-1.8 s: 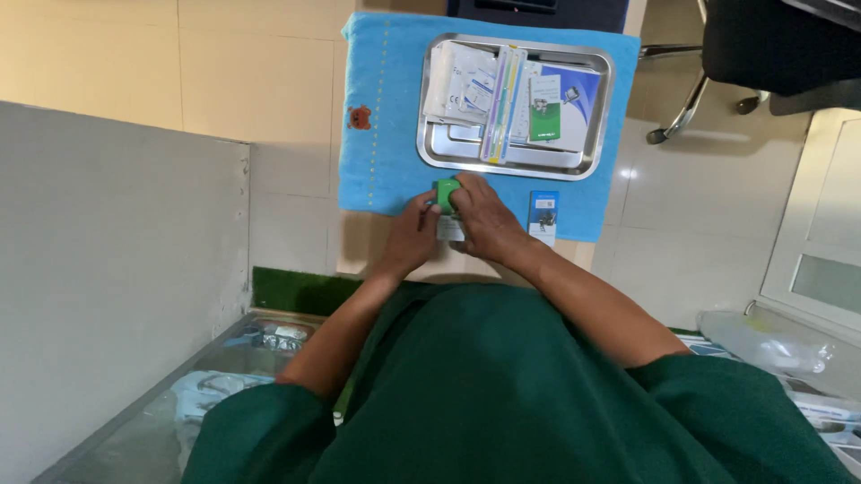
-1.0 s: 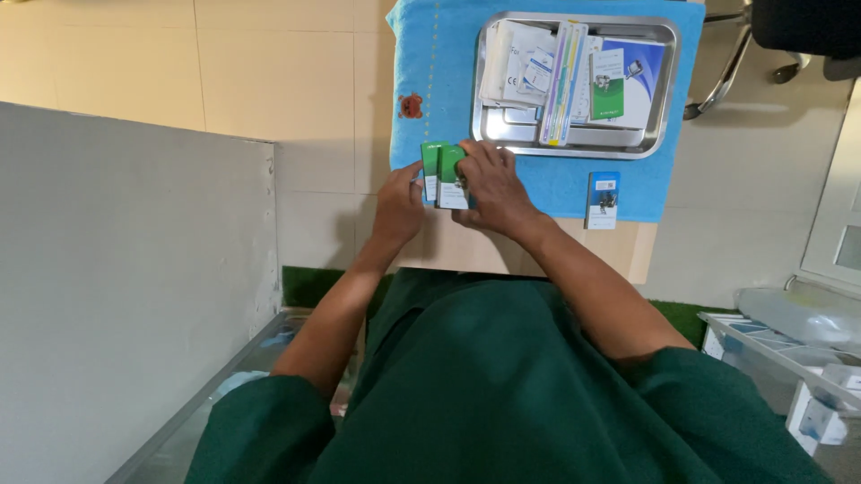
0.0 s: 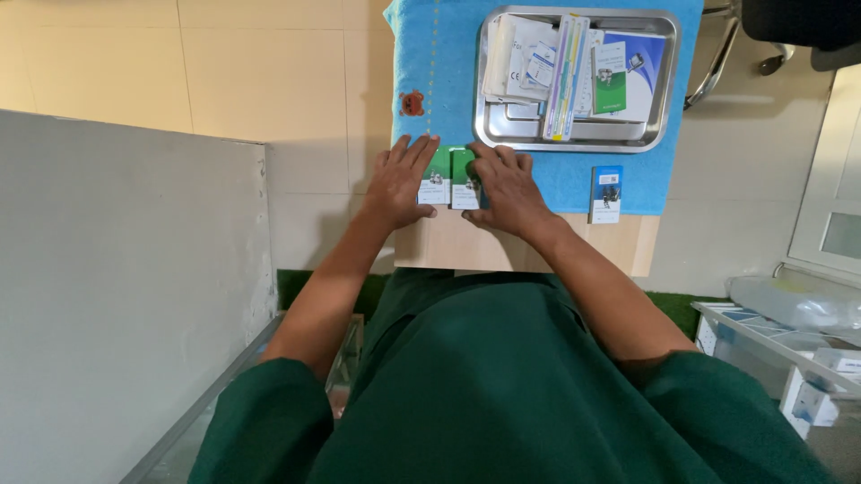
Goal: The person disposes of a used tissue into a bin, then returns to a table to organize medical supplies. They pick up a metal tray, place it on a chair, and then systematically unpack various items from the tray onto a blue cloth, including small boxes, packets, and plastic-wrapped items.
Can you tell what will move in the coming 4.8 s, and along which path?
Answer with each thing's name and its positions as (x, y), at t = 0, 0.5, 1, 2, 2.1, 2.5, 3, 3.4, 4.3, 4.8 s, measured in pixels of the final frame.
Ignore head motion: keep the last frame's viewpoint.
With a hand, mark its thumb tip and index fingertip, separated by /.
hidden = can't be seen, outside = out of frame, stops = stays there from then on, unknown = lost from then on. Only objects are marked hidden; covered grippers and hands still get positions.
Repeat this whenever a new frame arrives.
small green and white box: (435, 176) (439, 176) (440, 176) (456, 169) (456, 169) (456, 169) hidden hidden hidden hidden
small green and white box: (609, 78) (609, 78) (609, 78) (630, 129) (644, 120) (611, 137) (428, 175) (430, 177) (485, 181) (485, 181)
small blue and white box: (607, 194) (607, 194) (607, 194) (607, 194) (607, 194) (607, 194) (608, 194) (609, 191) (602, 164) (601, 173)
left hand: (432, 216)/(434, 136) (438, 210)/(451, 134) (447, 209)/(450, 130) (605, 129)/(594, 103) (615, 148)/(613, 126) (589, 175)/(577, 136) (426, 195)/(413, 180) (436, 203)/(416, 182) (578, 139)/(613, 143) (577, 145)/(613, 152)
right hand: (472, 219)/(475, 173) (473, 213)/(472, 169) (469, 210)/(464, 163) (678, 135)/(673, 91) (692, 127)/(702, 70) (621, 189)/(652, 119) (609, 208)/(632, 185) (593, 209)/(631, 176) (605, 228)/(640, 164) (607, 234)/(657, 152)

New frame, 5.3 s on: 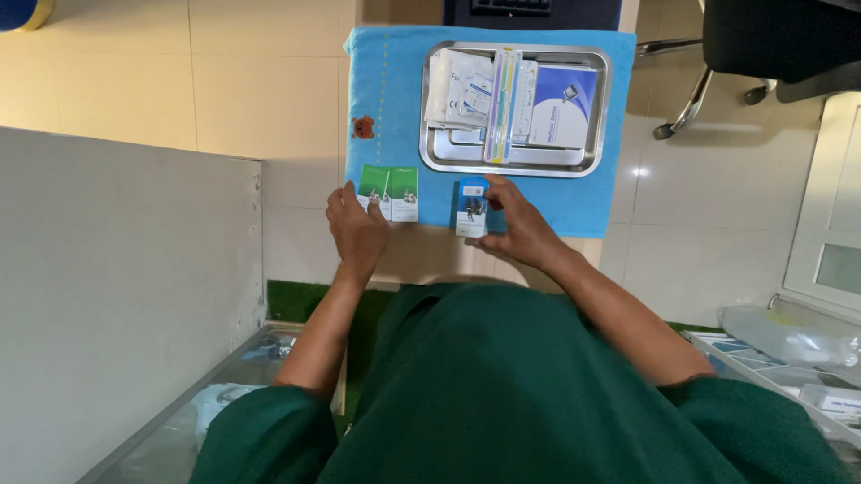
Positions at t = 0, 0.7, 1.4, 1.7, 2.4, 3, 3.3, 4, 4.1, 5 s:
small green and white box: (373, 191) (390, 177) stops
clear pack of colored sticks: (502, 106) (503, 105) (527, 108) (556, 149) (557, 166) (626, 154) (600, 149) (596, 151) (594, 150) (553, 154)
left hand: (372, 200)/(352, 181) (385, 192)/(364, 166) (510, 125)/(511, 106) (552, 159)/(562, 148) (531, 123)/(540, 117) (536, 168)/(536, 172) (518, 148)/(518, 153) (518, 153)/(511, 163) (518, 152)/(510, 162) (485, 137)/(492, 107)
right hand: (474, 245)/(485, 196) (486, 151)/(516, 148) (530, 175)/(558, 138) (632, 164)/(626, 151) (610, 219)/(603, 207) (648, 161)/(647, 155) (688, 159)/(678, 151) (680, 161)/(667, 155) (679, 161)/(665, 152) (655, 168)/(667, 126)

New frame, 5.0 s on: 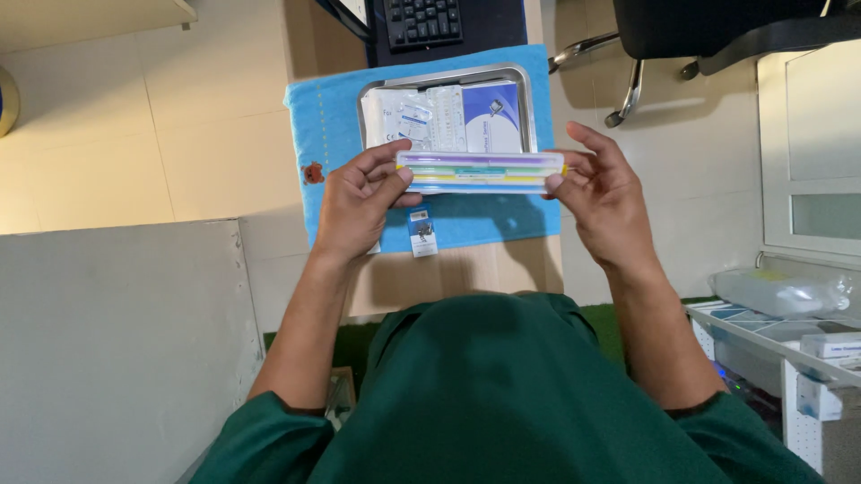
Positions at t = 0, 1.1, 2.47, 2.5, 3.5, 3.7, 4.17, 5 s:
clear pack of colored sticks: (479, 172) (498, 220) stops
steel tray: (448, 129) (448, 138) (429, 103) stops
blue and white WePass box sleeve: (491, 120) (491, 120) (467, 80) (467, 80) (525, 103) (526, 109) (556, 158) (519, 161)
white orthodontic brackets box: hidden hidden hidden hidden hidden hidden (465, 154) (450, 167)
left hand: (407, 171)/(410, 142) (361, 156)/(362, 145) (433, 157)/(441, 124) (433, 157)/(441, 124) (465, 139)/(452, 96) (463, 138)/(449, 94) (453, 165)/(443, 126) (447, 177)/(436, 136)
right hand: (561, 172)/(564, 132) (532, 147)/(540, 135) (466, 121)/(509, 97) (469, 121)/(510, 98) (556, 123)/(564, 96) (562, 127)/(562, 105) (596, 147)/(592, 150) (546, 162)/(559, 111)

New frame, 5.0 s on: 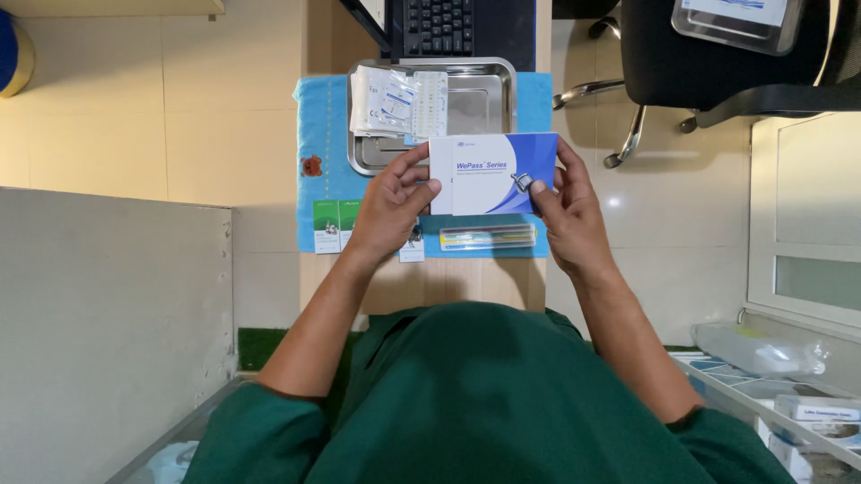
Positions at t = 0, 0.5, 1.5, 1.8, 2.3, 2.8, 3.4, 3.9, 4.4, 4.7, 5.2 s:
blue and white WePass box sleeve: (504, 173) (519, 162) (487, 201) stops
white orthodontic brackets box: (441, 176) (444, 169) (449, 183) (457, 184) (455, 183) (467, 176) (480, 169) (482, 169) (499, 168) stops
left hand: (437, 185)/(432, 145) (407, 182)/(404, 147) (401, 195)/(397, 164) (406, 198)/(404, 165) (397, 172)/(415, 160) (398, 196)/(419, 135) (471, 216)/(443, 111) (468, 218)/(448, 111) (473, 230)/(459, 117) (475, 233)/(452, 120) (478, 239)/(437, 112)
right hand: (534, 184)/(552, 137) (551, 171)/(562, 132) (499, 195)/(499, 171) (505, 196)/(509, 172) (511, 185)/(501, 160) (491, 224)/(500, 159) (490, 221)/(484, 150) (492, 214)/(488, 155) (591, 84)/(547, 114) (599, 74)/(543, 100) (615, 77)/(541, 110)

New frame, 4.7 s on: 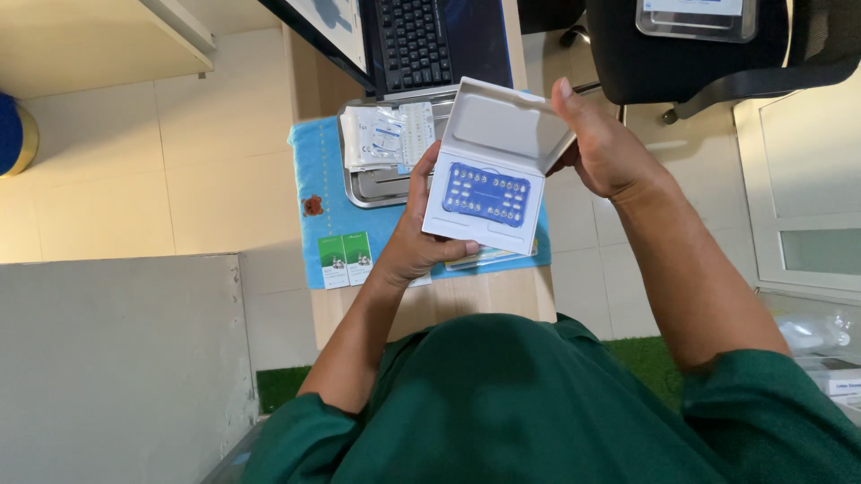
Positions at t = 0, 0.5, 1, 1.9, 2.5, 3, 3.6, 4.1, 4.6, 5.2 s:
white orthodontic brackets box: (490, 183) (489, 186) (482, 177) (482, 177) (483, 178) (476, 193) (477, 187) (474, 170) (479, 164) (561, 169)
left hand: (475, 246)/(440, 143) (479, 251)/(425, 137) (477, 240)/(418, 135) (481, 240)/(417, 136) (485, 240)/(418, 139) (476, 242)/(414, 144) (475, 237)/(413, 141) (457, 195)/(412, 125) (467, 192)/(415, 123) (469, 214)/(452, 217)
right hand: (571, 83)/(523, 113) (586, 85)/(523, 123) (591, 108)/(523, 108) (549, 132)/(521, 133) (548, 132)/(521, 130) (541, 160)/(513, 145) (553, 133)/(515, 141) (523, 169)/(504, 128) (500, 194)/(496, 167) (581, 182)/(574, 170)

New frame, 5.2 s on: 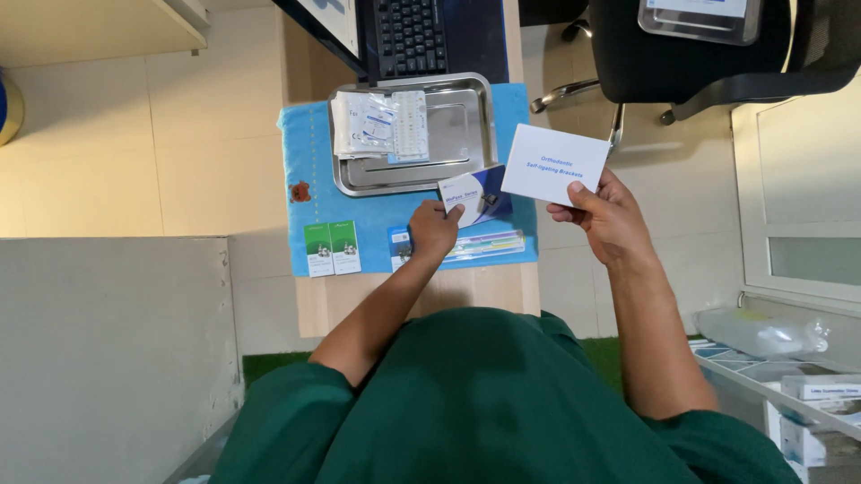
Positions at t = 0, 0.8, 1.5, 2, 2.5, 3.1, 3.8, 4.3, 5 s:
blue and white WePass box sleeve: (476, 196) (436, 190) (440, 185) (441, 180) (439, 184) (475, 214) (482, 209) stops
white orthodontic brackets box: (554, 167) (540, 161) (529, 177) (526, 172) (520, 179) hidden hidden hidden hidden
left hand: (461, 208)/(444, 210) (400, 196)/(405, 196) (402, 187)/(403, 193) (400, 180)/(398, 177) (410, 180)/(391, 155) (448, 209)/(430, 182) (439, 255)/(448, 244) (433, 262)/(443, 257) (386, 126)/(357, 108)
right hand: (574, 181)/(567, 169) (558, 178)/(562, 152) (547, 187)/(542, 162) (547, 184)/(568, 137) (552, 185)/(559, 148) (510, 215)/(509, 190) (509, 213)/(522, 200) stops

